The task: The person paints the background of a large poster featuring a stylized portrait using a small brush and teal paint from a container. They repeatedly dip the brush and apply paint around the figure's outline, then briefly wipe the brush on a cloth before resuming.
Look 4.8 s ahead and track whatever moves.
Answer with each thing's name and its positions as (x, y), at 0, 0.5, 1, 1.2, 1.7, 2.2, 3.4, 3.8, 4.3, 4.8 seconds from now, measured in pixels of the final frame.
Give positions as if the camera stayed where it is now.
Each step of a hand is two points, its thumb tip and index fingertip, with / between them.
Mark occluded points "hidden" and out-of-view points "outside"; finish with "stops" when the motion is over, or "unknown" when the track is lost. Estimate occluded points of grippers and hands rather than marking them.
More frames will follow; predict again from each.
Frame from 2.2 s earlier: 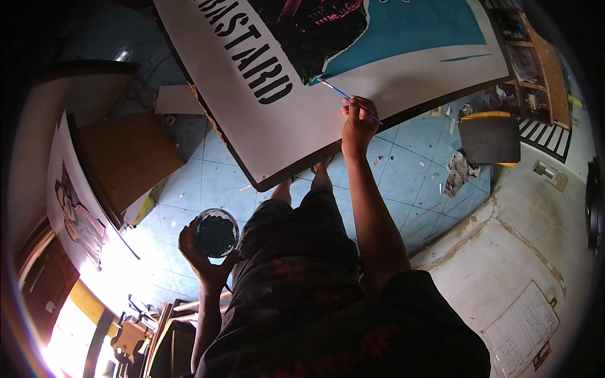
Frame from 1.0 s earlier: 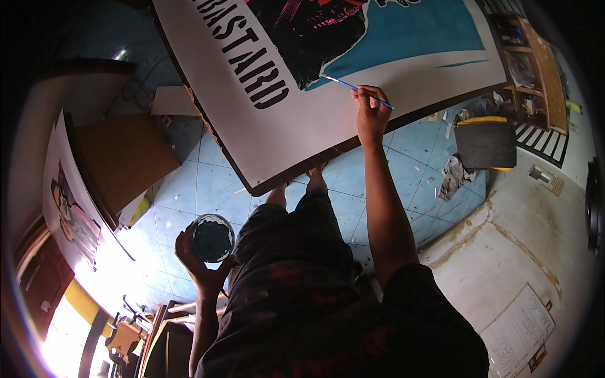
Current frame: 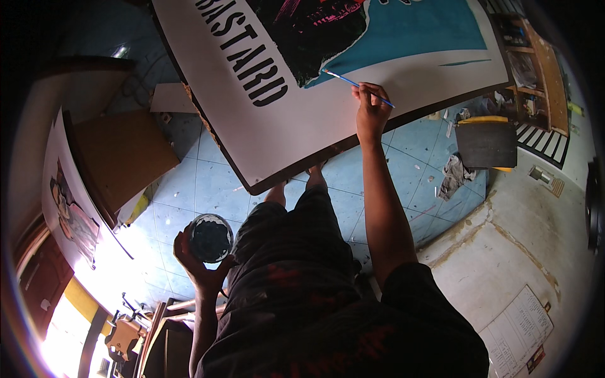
small blue-handled paintbrush: (358, 86) (358, 84) (359, 85) (358, 83) (358, 84) (358, 87) (350, 98) stops
right hand: (362, 85)/(360, 84) (361, 84)/(360, 83) (362, 84)/(361, 83) (361, 84)/(360, 83) (361, 84)/(359, 84) (359, 86)/(357, 86) (351, 97)/(351, 96) stops

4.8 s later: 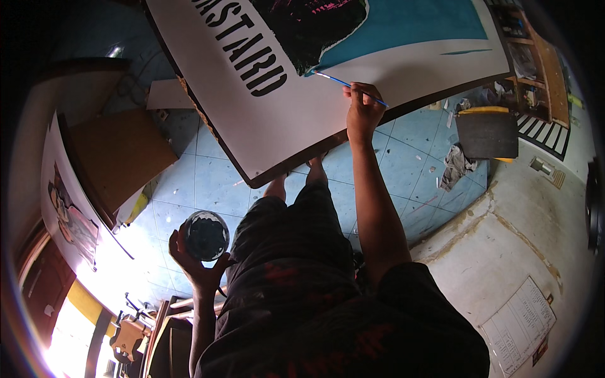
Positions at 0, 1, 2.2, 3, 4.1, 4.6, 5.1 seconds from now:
small blue-handled paintbrush: (351, 87) (350, 85) (346, 88) (347, 88) (352, 82) (402, 69) (410, 60)
round container of teal paint: (205, 235) (205, 236) (205, 235) (205, 236) (205, 234) (203, 218) (227, 201)
left hand: (228, 252)/(174, 231) (224, 252)/(174, 231) (224, 253)/(183, 225) (228, 252)/(174, 230) (225, 249)/(175, 227) (226, 234)/(170, 215) (254, 212)/(191, 205)
right hand: (354, 85)/(352, 85) (352, 84)/(351, 83) (347, 86)/(344, 86) (350, 86)/(347, 86) (355, 81)/(353, 81) (414, 75)/(413, 75) (407, 59)/(410, 56)

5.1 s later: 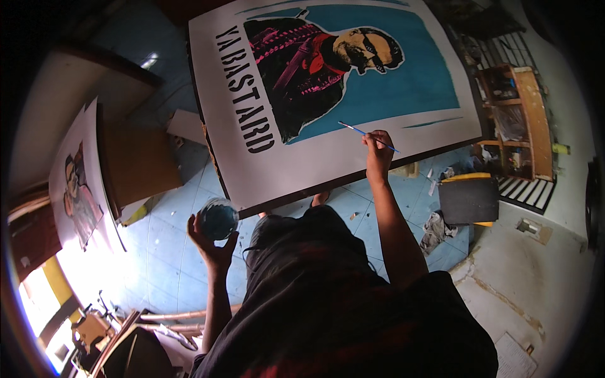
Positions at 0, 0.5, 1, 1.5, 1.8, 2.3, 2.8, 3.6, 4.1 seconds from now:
small blue-handled paintbrush: (369, 136) (389, 112) (375, 91) stops
round container of teal paint: (217, 220) (243, 217) (257, 219) (298, 233) (304, 233) (304, 228) (306, 223) stops
left hand: (234, 234)/(192, 215) (258, 232)/(215, 210) (277, 231)/(230, 218) (321, 238)/(270, 239) (327, 237)/(276, 238) (328, 233)/(275, 234) (330, 229)/(276, 229) stops
right hand: (366, 135)/(369, 133) (387, 112)/(389, 110) (372, 90)/(371, 90) (366, 93)/(366, 93) (365, 93)/(365, 93) (364, 92)/(364, 92) stops

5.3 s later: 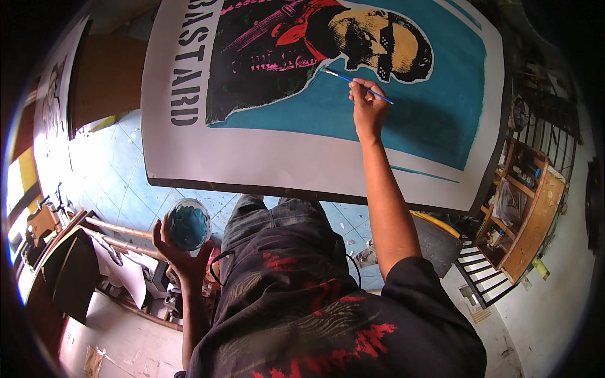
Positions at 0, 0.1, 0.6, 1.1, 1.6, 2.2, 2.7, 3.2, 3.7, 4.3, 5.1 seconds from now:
small blue-handled paintbrush: (359, 84) (360, 84) (364, 80) (361, 80) (360, 85) (361, 94) (359, 89) (356, 98) (358, 97) stops
round container of teal paint: (188, 224) (188, 223) (188, 220) (187, 220) (184, 221) (154, 186) (119, 157) (126, 145) stops
left hand: (211, 239)/(157, 221) (211, 239)/(157, 220) (211, 234)/(156, 216) (211, 235)/(156, 216) (205, 235)/(153, 217) (163, 200)/(128, 173) (128, 175)/(100, 143) (129, 164)/(109, 129) (132, 164)/(110, 128) (130, 162)/(110, 127) (127, 162)/(112, 126)

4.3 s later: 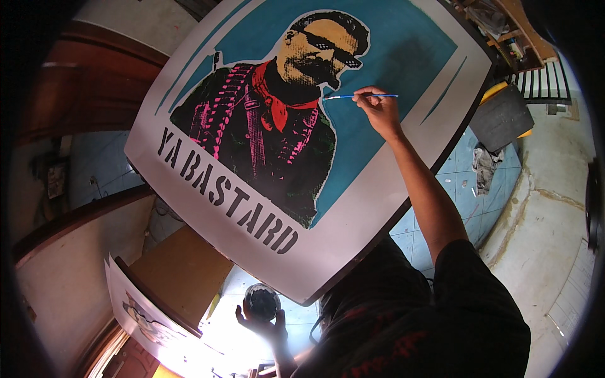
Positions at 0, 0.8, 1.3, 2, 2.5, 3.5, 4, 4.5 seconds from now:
right hand: (355, 96)/(355, 94) (355, 95)/(355, 92) (356, 91)/(355, 88) (356, 91)/(356, 89) (359, 90)/(361, 88) (360, 94)/(360, 91) (362, 95)/(363, 93) (366, 93)/(367, 91)

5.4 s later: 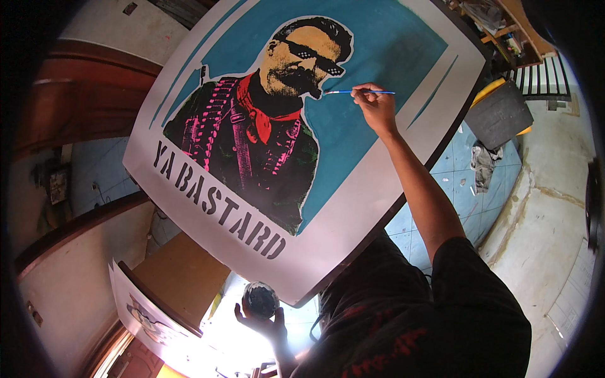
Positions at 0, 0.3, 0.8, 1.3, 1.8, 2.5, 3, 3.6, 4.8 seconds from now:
small blue-handled paintbrush: (359, 92) (360, 89) (359, 86) (358, 84) (359, 83) (362, 80) (364, 81) (369, 82) (378, 77)
round container of teal paint: (260, 301) (261, 299) (262, 299) (263, 298) (263, 297) (263, 296) (263, 295) (263, 294) (270, 290)
left hand: (274, 309)/(235, 302) (275, 308)/(236, 301) (276, 306)/(237, 301) (277, 305)/(238, 301) (277, 305)/(238, 300) (278, 303)/(238, 299) (277, 303)/(237, 298) (278, 302)/(238, 294) (286, 295)/(245, 288)
right hand: (353, 91)/(353, 90) (353, 88)/(353, 87) (352, 87)/(352, 85) (351, 84)/(351, 83) (353, 83)/(353, 82) (355, 80)/(355, 78) (358, 80)/(358, 79) (363, 81)/(363, 79) (372, 74)/(372, 74)

